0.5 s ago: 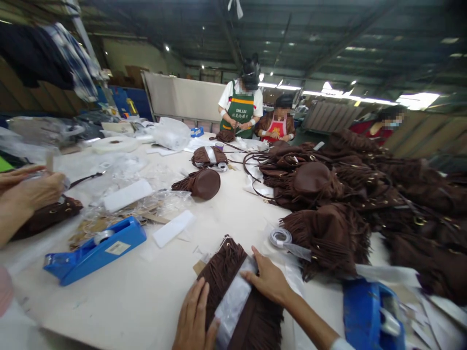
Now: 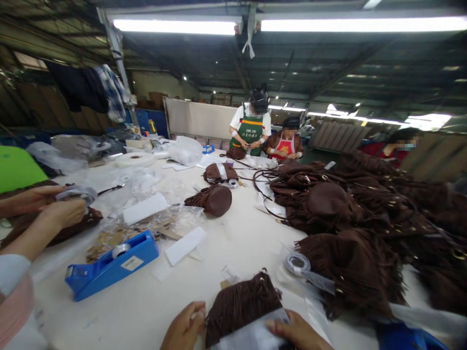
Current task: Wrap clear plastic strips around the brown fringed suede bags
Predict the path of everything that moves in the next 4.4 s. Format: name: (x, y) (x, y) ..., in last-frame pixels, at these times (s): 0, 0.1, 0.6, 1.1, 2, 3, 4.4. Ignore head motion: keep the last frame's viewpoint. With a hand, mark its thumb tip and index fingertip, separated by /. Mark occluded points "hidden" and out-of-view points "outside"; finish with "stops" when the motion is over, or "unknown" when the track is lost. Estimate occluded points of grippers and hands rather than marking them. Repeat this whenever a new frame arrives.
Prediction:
brown fringed suede bag: (244, 319) (240, 313) (220, 287) (219, 290) (252, 316) (250, 314) (253, 302)
clear plastic strip: (252, 334) (245, 322) (222, 277) (219, 275) (244, 311) (247, 314) (255, 300)
left hand: (197, 299)/(202, 294) (193, 282)/(196, 273) (182, 245)/(183, 234) (197, 269)/(200, 255) outside/(238, 326) (237, 337)/(235, 320) (255, 292)/(259, 284)

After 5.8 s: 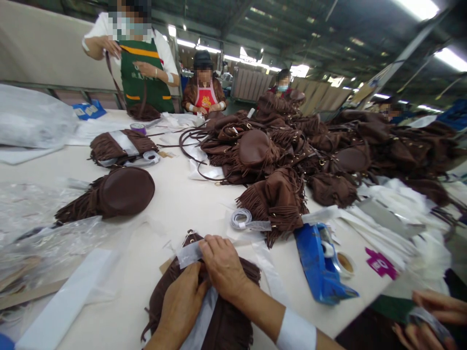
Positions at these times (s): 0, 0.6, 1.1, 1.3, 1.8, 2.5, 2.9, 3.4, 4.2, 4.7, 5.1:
brown fringed suede bag: (203, 299) (202, 303) (202, 305) (203, 307) (203, 306) (205, 308) (205, 309) (212, 310) (220, 303) (220, 307) (219, 308)
clear plastic strip: (206, 299) (204, 298) (200, 309) (201, 310) (200, 309) (203, 308) (202, 310) (210, 314) (221, 305) (222, 307) (225, 308)
left hand: (205, 277)/(207, 274) (203, 278)/(207, 279) (200, 276)/(206, 275) (201, 275)/(206, 276) (201, 274)/(206, 275) (187, 315)/(191, 308) (186, 323)/(197, 308) (200, 329)/(206, 311) (213, 329)/(213, 309) (212, 342)/(215, 319) (212, 332)/(214, 303)
right hand: (206, 256)/(202, 246) (216, 294)/(209, 294) (212, 309)/(207, 307) (210, 311)/(207, 308) (210, 312)/(205, 310) (208, 320)/(207, 319) (207, 334)/(202, 311) outside/(216, 338) (228, 341)/(226, 328) (232, 310)/(228, 314) (244, 294)/(238, 301)

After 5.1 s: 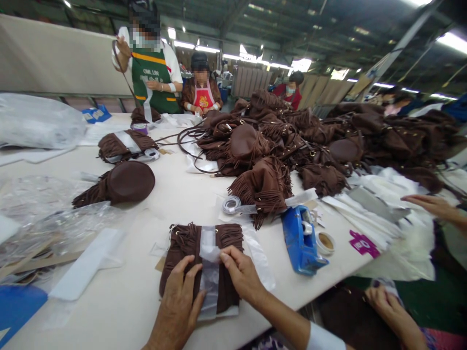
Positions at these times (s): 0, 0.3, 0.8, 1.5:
left hand: (199, 287)/(201, 265) (200, 290)/(220, 267) (199, 282)/(215, 258) (193, 268)/(207, 257)
right hand: (224, 255)/(220, 262) (230, 245)/(227, 253) (231, 245)/(226, 252) (208, 285)/(206, 284)

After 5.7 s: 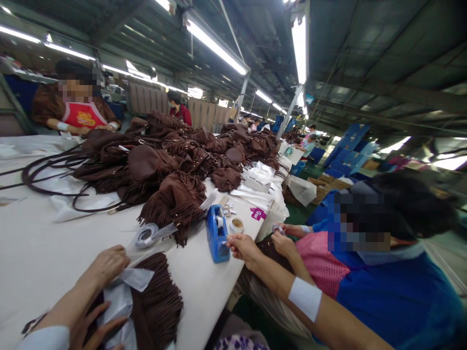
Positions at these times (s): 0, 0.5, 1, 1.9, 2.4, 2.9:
brown fringed suede bag: (128, 309) (115, 337) (111, 341) (100, 347) (101, 347) (107, 341)
clear plastic strip: (119, 306) (124, 332) (119, 336) (115, 335) (116, 333) (116, 340)
small piece of clear tape: (225, 241) (226, 250) (200, 278) outside outside outside
left hand: (134, 267)/(134, 276) (114, 344)/(123, 320) (112, 348)/(121, 323) outside/(118, 325) outside/(118, 326) outside/(121, 324)
right hand: (227, 237)/(227, 241) (225, 246)/(229, 252) unknown

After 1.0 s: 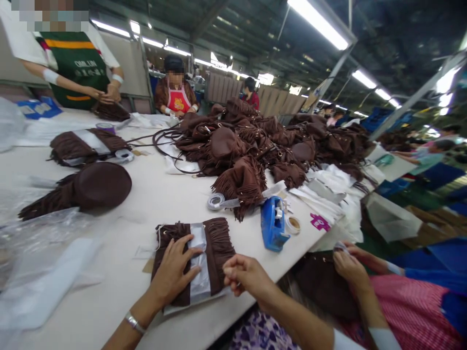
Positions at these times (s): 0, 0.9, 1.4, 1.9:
small piece of clear tape: (256, 254) (200, 278) (198, 278) (201, 290)
left hand: (194, 265)/(200, 253) (192, 268)/(199, 254) (191, 275)/(198, 254) (191, 276)/(199, 254)

